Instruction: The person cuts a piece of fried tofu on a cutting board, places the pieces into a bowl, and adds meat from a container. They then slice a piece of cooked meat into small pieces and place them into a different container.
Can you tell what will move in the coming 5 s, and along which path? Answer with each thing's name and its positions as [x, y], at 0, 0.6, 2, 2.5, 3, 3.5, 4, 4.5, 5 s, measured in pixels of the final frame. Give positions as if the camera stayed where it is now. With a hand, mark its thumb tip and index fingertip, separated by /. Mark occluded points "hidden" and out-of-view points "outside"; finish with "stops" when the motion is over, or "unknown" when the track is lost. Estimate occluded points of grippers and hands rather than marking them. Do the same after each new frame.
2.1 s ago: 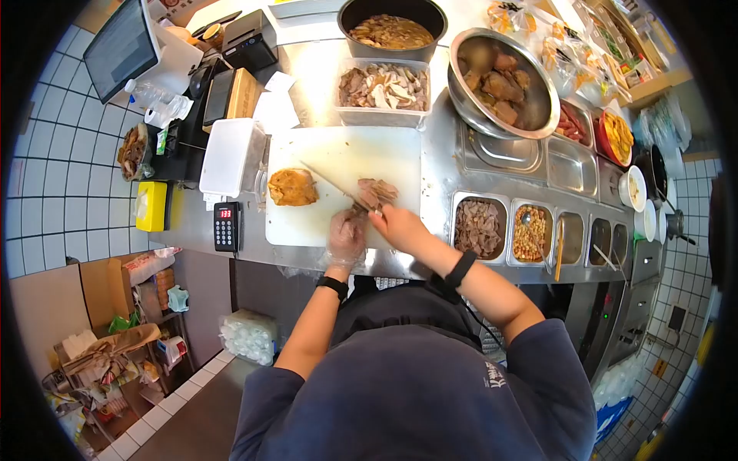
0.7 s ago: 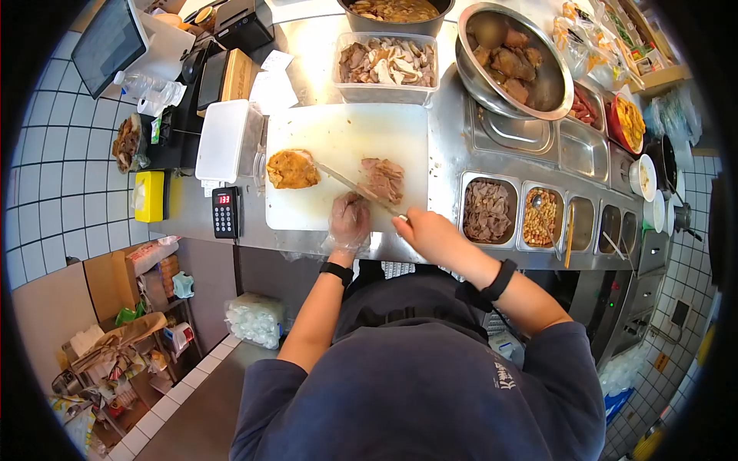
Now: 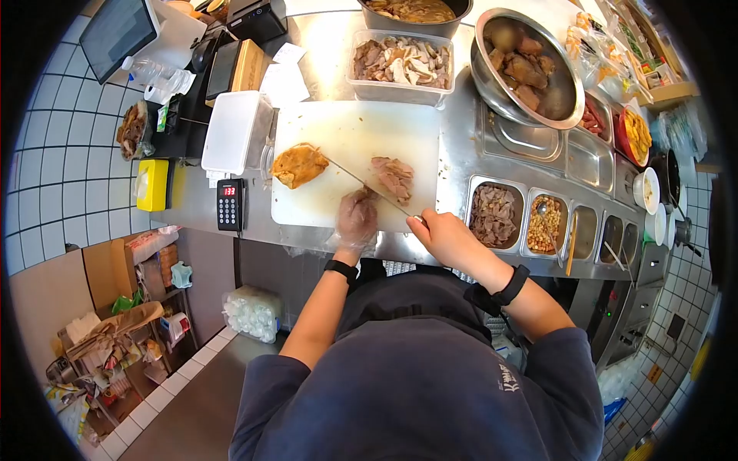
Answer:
cleaver with wooden handle: [367, 186] [362, 170] [371, 189] [351, 184] [340, 174] [340, 171] [395, 175] [379, 190] [387, 174]
small piece of cooked meat: [362, 197] [365, 193] [356, 200] [351, 206] [351, 204] [349, 204] [360, 193] [347, 202] [361, 193]
pile of pink meat slices: [392, 179] [392, 179] [392, 179] [392, 179] [392, 179] [392, 179] [392, 179] [392, 179] [406, 167]
left hand: [369, 203]/[369, 201] [370, 202]/[367, 202] [364, 199]/[360, 197] [361, 198]/[359, 197] [361, 198]/[356, 200] [355, 199]/[353, 198] [366, 200]/[360, 194] [358, 204]/[350, 201] [368, 195]/[363, 186]
right hand: [410, 221]/[426, 230] [399, 198]/[414, 207] [408, 227]/[422, 236] [379, 221]/[394, 227] [371, 210]/[387, 216] [374, 205]/[388, 212] [431, 218]/[438, 234] [416, 224]/[426, 242] [423, 210]/[429, 227]

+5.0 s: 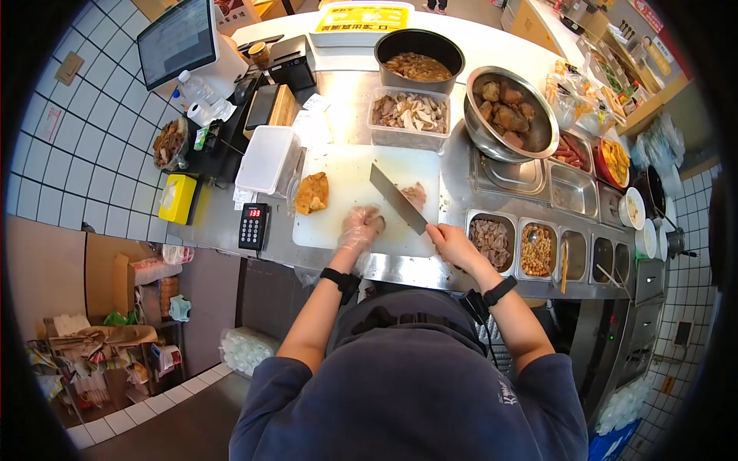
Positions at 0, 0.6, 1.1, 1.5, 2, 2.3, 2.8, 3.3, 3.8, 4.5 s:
cleaver with wooden handle: [398, 199] [383, 205] [380, 208] [370, 212] [373, 207] [367, 183] [366, 206] [369, 199] [363, 193] [356, 186]
left hand: [380, 221]/[376, 215] [369, 220]/[369, 220] [375, 222]/[376, 219] [372, 221]/[373, 216] [372, 222]/[375, 218] [373, 223]/[376, 219] [371, 217]/[370, 216] [368, 215]/[367, 215] [365, 215]/[361, 217] [354, 213]/[354, 216]
right hand: [427, 228]/[433, 246] [416, 235]/[427, 248] [413, 239]/[428, 247] [400, 245]/[415, 248] [405, 235]/[422, 242] [394, 213]/[408, 222] [392, 235]/[409, 240] [400, 225]/[416, 236] [396, 220]/[411, 230] [386, 210]/[400, 221]

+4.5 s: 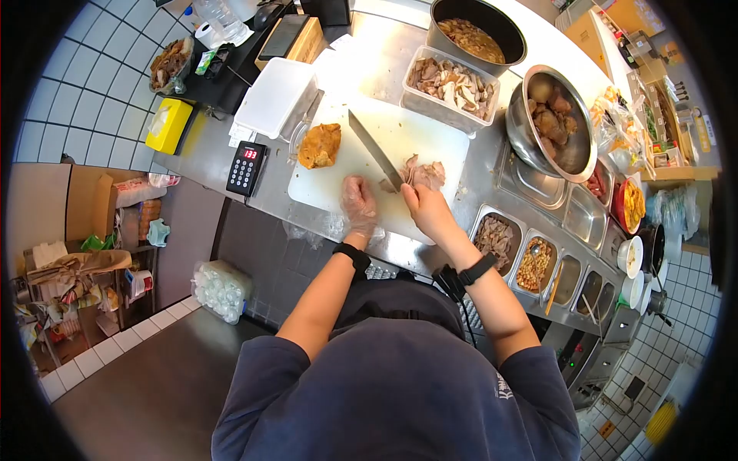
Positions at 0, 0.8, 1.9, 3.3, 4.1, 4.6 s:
cleaver with wooden handle: [375, 151] [377, 153] [446, 181] [503, 85] [514, 92] [458, 192]
pile of pink meat slices: [423, 174] [423, 174] [414, 181] [468, 89] [471, 88] [477, 95]
left hand: [364, 180]/[363, 182] [365, 180]/[365, 182] [390, 186]/[384, 166] [468, 88]/[472, 89] [455, 64]/[453, 45] [472, 96]/[466, 96]
right hand: [403, 188]/[413, 201] [407, 195]/[415, 211] [460, 224]/[460, 237] [522, 130]/[511, 154] [530, 137]/[513, 157] [472, 240]/[483, 241]

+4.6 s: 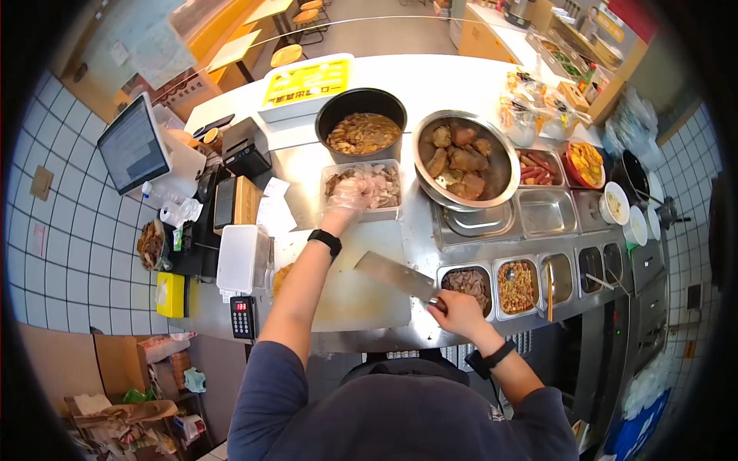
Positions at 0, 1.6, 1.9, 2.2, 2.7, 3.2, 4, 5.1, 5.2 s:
cleaver with wooden handle: [395, 275] hidden [443, 249] [443, 249] [367, 272] [365, 281] [333, 274] [363, 271] [378, 266]
pile of pink meat slices: [375, 187] hidden hidden [358, 186] stops
dark brown chunk of cooked meat: hidden hidden hidden [380, 258] [338, 314] [347, 305] stops

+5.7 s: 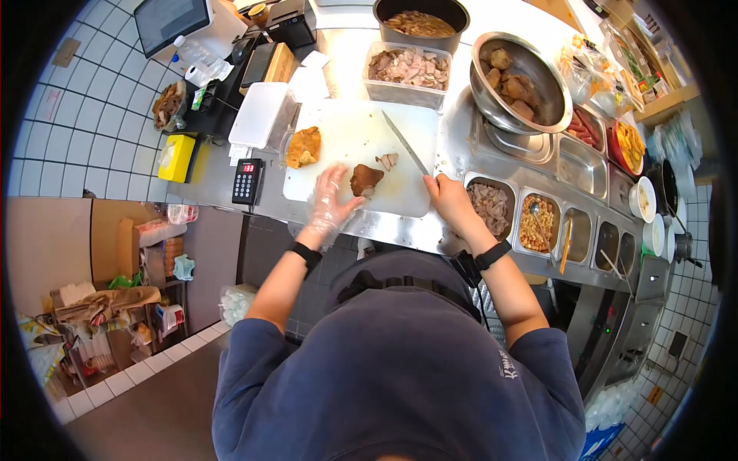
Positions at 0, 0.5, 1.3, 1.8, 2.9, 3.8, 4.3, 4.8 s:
cleaver with wooden handle: [406, 144] [369, 167] [363, 138] [367, 140] [352, 143] [394, 134] [396, 139] [388, 146]
dark brown chunk of cooked meat: [366, 179] [364, 176] [367, 172] [367, 173] [361, 172] [370, 169] [357, 168] [330, 162]
left hand: [363, 200]/[353, 171] [369, 186]/[359, 177] [368, 187]/[359, 178] [366, 185]/[358, 175] [363, 186]/[357, 174] [374, 185]/[367, 162] [357, 186]/[360, 159] [322, 151]/[347, 150]
right hand: [426, 178]/[435, 190] [396, 198]/[413, 209] [390, 172]/[400, 182] [398, 171]/[408, 185] [377, 174]/[390, 183] [419, 165]/[424, 182] [418, 173]/[425, 191] [406, 181]/[408, 203]

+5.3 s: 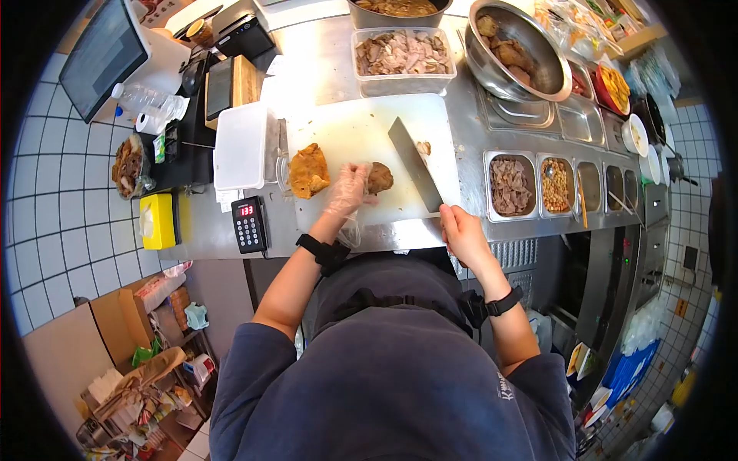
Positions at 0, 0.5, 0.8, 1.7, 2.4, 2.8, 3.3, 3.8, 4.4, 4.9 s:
cleaver with wooden handle: [415, 165] [380, 168] [378, 175] [373, 135] [380, 167] [404, 143] [459, 157] [486, 181] [540, 198] [537, 199]
dark brown chunk of cooked meat: [377, 177] [375, 179] [374, 178] [374, 182] [367, 187] [376, 183] [354, 175] [354, 175] [357, 178] [392, 184]
left hand: [370, 169]/[365, 173] [378, 190]/[368, 177] [371, 189]/[368, 179] [367, 190]/[364, 181] [369, 191]/[365, 182] [382, 193]/[380, 175] [412, 173]/[401, 143] [494, 165]/[489, 141] [389, 175]/[384, 144] [400, 190]/[399, 165]
right hand: [442, 207]/[443, 227] [416, 210]/[431, 222] [413, 214]/[432, 223] [406, 176]/[415, 186] [416, 197]/[429, 207] [434, 176]/[437, 194] [480, 192]/[470, 213] [499, 222]/[485, 240] [540, 233]/[529, 251] [537, 237]/[532, 254]

